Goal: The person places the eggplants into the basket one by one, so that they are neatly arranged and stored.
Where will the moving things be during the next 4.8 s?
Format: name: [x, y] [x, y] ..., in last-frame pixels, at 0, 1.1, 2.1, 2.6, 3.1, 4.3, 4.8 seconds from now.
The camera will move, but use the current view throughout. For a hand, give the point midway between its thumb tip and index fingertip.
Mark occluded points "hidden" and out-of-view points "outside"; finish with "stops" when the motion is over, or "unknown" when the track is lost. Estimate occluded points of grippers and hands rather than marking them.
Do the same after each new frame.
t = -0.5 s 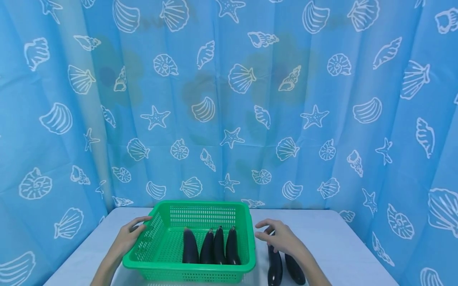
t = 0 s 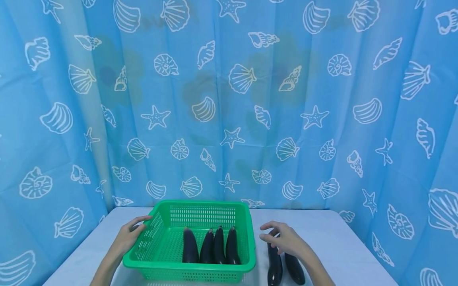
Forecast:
right hand: [262, 228] [273, 226] [283, 234] [287, 239] stops

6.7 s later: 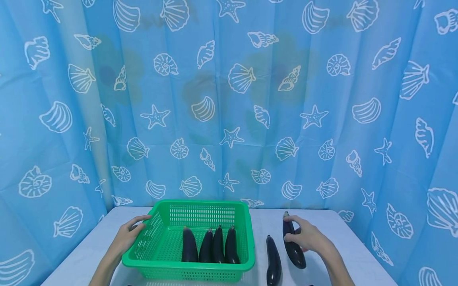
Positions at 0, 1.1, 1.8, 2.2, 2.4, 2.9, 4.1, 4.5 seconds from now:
dark purple eggplant: [293, 241] [285, 240] [273, 241] [266, 241] [261, 241] [255, 238] [233, 239] [226, 240]
right hand: [286, 224] [278, 221] [267, 221] [261, 221] [257, 221] [250, 219] [228, 221] [222, 222]

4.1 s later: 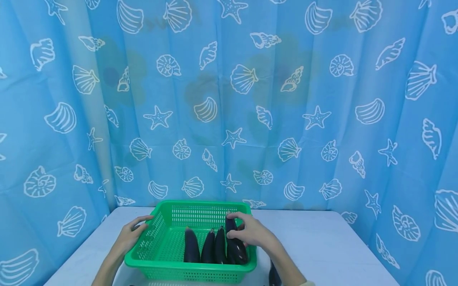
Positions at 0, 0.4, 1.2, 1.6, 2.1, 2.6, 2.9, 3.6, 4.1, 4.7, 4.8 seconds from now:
dark purple eggplant: [235, 240] [228, 241] [213, 245] [209, 246] [206, 248] [202, 248] [202, 248] [195, 247] stops
dark purple eggplant: [192, 246] [192, 246] [192, 246] [192, 246] [192, 246] [189, 247] [188, 247] [178, 246] stops
right hand: [230, 222] [224, 223] [210, 229] [207, 232] [204, 234] [203, 234] [203, 234] [205, 236] [208, 232] [218, 224] [221, 223]

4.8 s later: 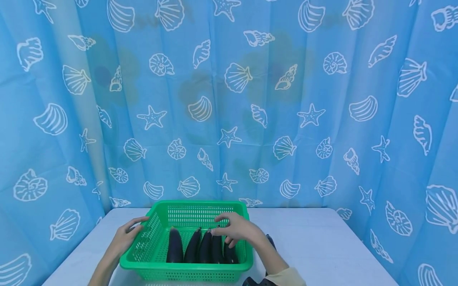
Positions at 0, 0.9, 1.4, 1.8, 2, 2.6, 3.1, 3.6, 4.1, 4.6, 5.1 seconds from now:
dark purple eggplant: [272, 248] [272, 248] [272, 248] [272, 248] [272, 248] [272, 248] [272, 248] [272, 248] [271, 260] stops
right hand: [217, 223] [241, 219] [253, 222] [257, 226] [258, 227] [265, 232] [268, 236] [269, 239] [268, 241] stops

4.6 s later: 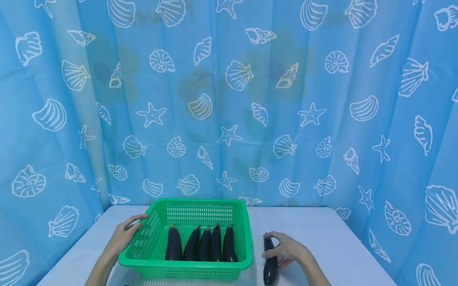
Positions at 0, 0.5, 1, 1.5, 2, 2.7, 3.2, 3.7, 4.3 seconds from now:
dark purple eggplant: [270, 260] [271, 259] [270, 259] [271, 259] [272, 257] [273, 252] [273, 248] [270, 246] [265, 239]
right hand: [266, 242] [266, 242] [266, 242] [267, 241] [268, 238] [269, 233] [268, 229] [266, 227] [260, 219]

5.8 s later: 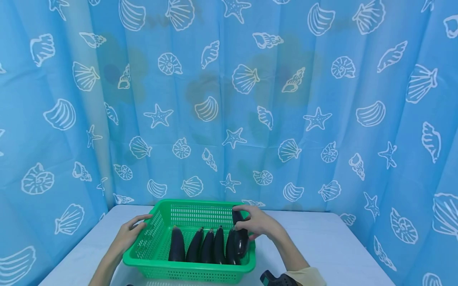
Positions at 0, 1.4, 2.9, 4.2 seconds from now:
dark purple eggplant: [240, 233] [220, 244] [212, 247] [211, 249]
right hand: [237, 214] [217, 228] [212, 235] [211, 238]

